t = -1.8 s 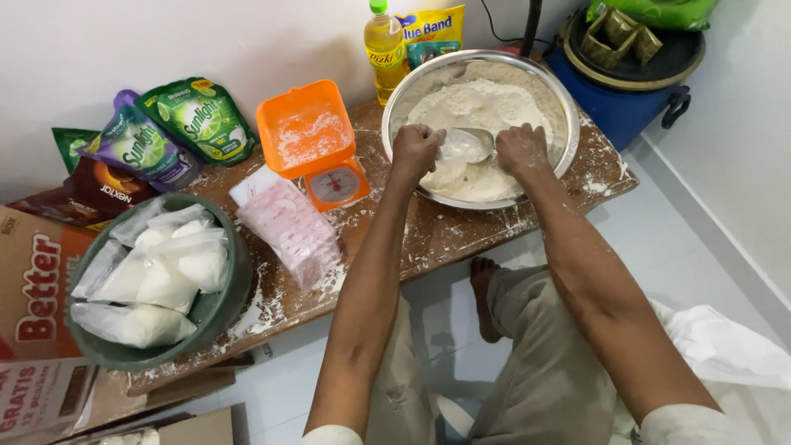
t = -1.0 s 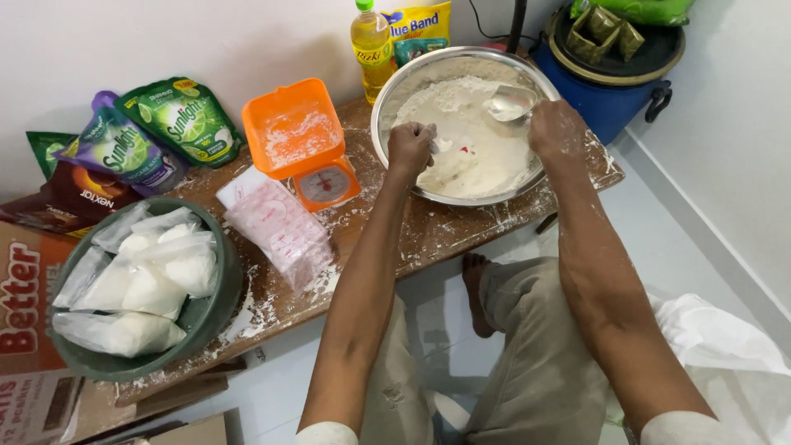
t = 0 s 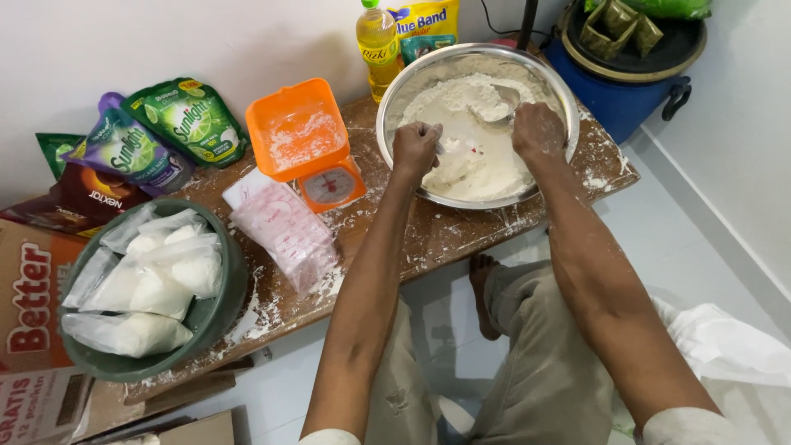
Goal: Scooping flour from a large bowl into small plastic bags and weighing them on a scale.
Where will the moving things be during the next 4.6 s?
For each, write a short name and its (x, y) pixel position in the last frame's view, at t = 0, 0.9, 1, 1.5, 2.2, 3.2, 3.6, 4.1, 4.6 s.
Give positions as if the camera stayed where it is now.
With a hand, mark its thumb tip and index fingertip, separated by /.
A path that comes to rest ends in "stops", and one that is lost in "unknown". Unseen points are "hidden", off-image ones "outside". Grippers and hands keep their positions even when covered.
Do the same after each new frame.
metal flour scoop: (498, 105) (514, 105) (514, 104) (492, 131) (476, 143) (463, 145) (470, 140) (503, 113) (483, 138)
right hand: (529, 126)/(529, 129) (536, 130)/(544, 131) (541, 129)/(544, 130) (524, 145)/(523, 140) (518, 150)/(520, 151) (499, 135)/(497, 152) (513, 139)/(510, 145) (535, 116)/(549, 121) (521, 134)/(523, 137)

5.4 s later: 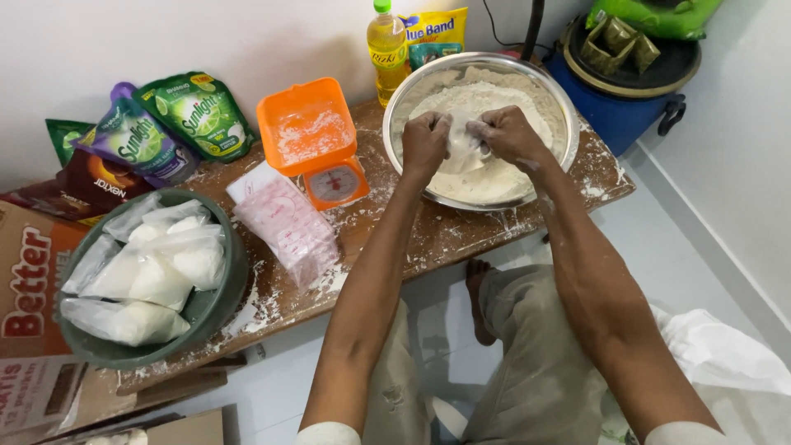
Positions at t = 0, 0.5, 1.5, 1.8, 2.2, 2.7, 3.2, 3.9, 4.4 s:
small clear plastic bag: (462, 146) (467, 142) (453, 111) (402, 97) (300, 99) (292, 110) (292, 119) stops
left hand: (446, 119)/(453, 127) (448, 117)/(451, 123) (429, 85)/(436, 92) (365, 70)/(374, 73) (241, 78)/(258, 75) (249, 103)/(258, 97) (214, 113)/(222, 113) (229, 207)/(254, 218) (242, 222)/(261, 226)
right hand: (473, 126)/(476, 143) (482, 122)/(483, 132) (469, 93)/(472, 112) (416, 70)/(422, 96) (300, 68)/(306, 85) (292, 88)/(308, 103) (302, 93)/(318, 116) (377, 150)/(382, 162) (376, 167)/(384, 170)

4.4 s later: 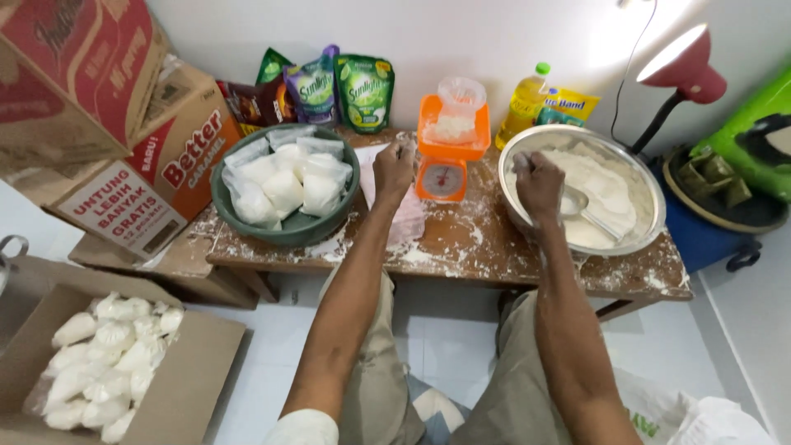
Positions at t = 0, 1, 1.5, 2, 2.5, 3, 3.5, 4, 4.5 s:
small clear plastic bag: (456, 110) (461, 103) (468, 105) (490, 91) (536, 105) (568, 152) (572, 189) (565, 196) (556, 200)
left hand: (410, 148)/(417, 159) (448, 77)/(433, 84) (458, 80)/(463, 86) (477, 59)/(484, 55) (530, 69)/(533, 72) (573, 119)/(570, 125) (578, 155)/(575, 164) (577, 167)/(573, 173) (566, 171)/(559, 177)
right hand: (519, 157)/(520, 164) (505, 102)/(504, 111) (482, 92)/(479, 112) (509, 78)/(504, 85) (562, 91)/(555, 101) (603, 138)/(595, 145) (607, 178)/(605, 194) (619, 214)/(618, 216) (611, 207)/(613, 214)

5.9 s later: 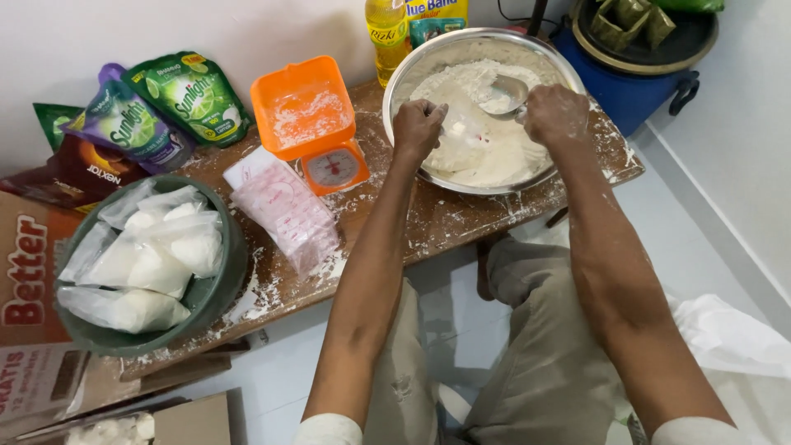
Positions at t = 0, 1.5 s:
metal flour scoop: (506, 96) (489, 133)
left hand: (444, 109)/(443, 120) (465, 118)/(467, 117)
right hand: (532, 115)/(543, 111) (530, 127)/(530, 128)

